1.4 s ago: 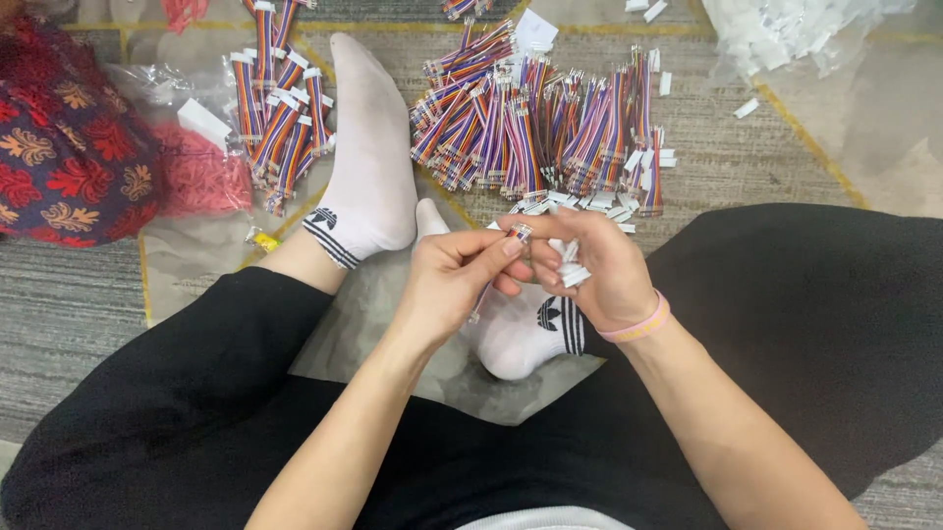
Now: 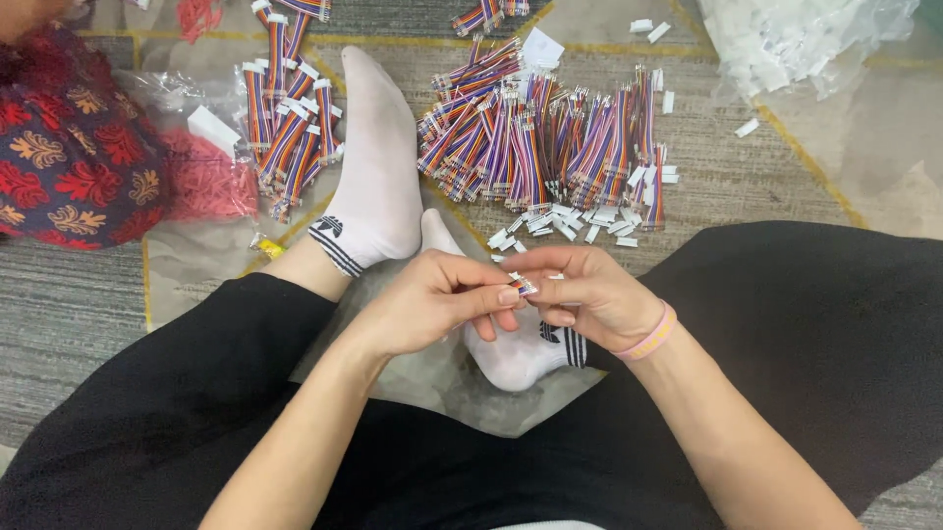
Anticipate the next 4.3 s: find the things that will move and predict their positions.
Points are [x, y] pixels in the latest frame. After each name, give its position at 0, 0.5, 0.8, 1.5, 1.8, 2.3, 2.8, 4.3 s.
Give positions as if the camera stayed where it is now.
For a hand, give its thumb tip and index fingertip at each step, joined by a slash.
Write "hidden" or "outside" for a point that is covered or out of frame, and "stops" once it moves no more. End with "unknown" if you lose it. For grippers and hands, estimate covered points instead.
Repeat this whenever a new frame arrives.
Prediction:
multicolored ribbon cable: [519, 290] [456, 308] [456, 308] [451, 309] [450, 312] [451, 312] [499, 291] [503, 280]
left hand: [509, 297]/[521, 295] [502, 297]/[504, 307] [504, 296]/[503, 306] [498, 296]/[499, 305] [498, 299]/[502, 306] [498, 300]/[501, 306] [497, 299]/[499, 306] [492, 283]/[492, 303]

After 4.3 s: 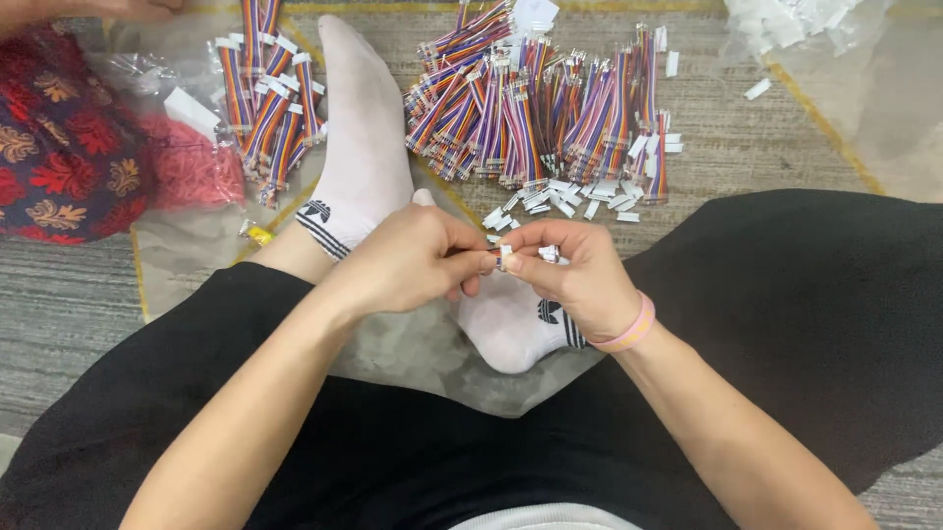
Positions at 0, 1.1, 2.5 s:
multicolored ribbon cable: [492, 259] [265, 168] [265, 168]
small white connector housing: [505, 256] [290, 141] [290, 141]
left hand: [481, 263]/[482, 284] [454, 183]/[449, 172] [492, 217]/[507, 223]
right hand: [505, 265]/[505, 246] [521, 220]/[513, 235] [533, 190]/[514, 196]

